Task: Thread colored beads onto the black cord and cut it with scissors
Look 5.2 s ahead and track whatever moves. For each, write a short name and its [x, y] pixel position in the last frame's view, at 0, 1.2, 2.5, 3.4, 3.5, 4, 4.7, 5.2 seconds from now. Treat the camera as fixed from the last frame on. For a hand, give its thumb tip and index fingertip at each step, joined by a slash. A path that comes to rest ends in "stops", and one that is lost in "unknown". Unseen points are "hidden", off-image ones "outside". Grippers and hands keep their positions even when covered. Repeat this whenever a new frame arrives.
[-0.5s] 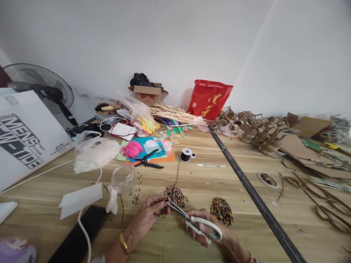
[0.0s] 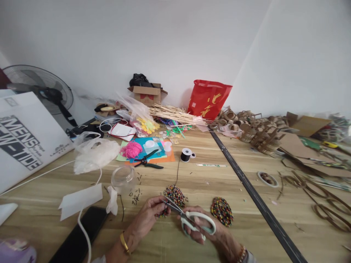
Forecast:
white-handled scissors: [188, 218] [184, 215] [182, 252] [176, 256] stops
multicolored bead bracelet: [164, 210] [163, 208] [160, 202] [174, 212] [176, 213] [225, 205] [219, 211] [217, 208]
left hand: [168, 207]/[170, 204] [167, 204]/[169, 201] [163, 194]/[164, 191] [173, 207]/[175, 203] [175, 208]/[175, 204] [172, 205]/[173, 204] [170, 204]/[173, 203] [166, 202]/[169, 206]
right hand: [197, 221]/[181, 220] [190, 220]/[179, 220] [196, 262]/[182, 255] [174, 212]/[178, 213] [178, 209]/[180, 211] [227, 199]/[225, 199] [219, 205]/[216, 206] [169, 210]/[165, 202]

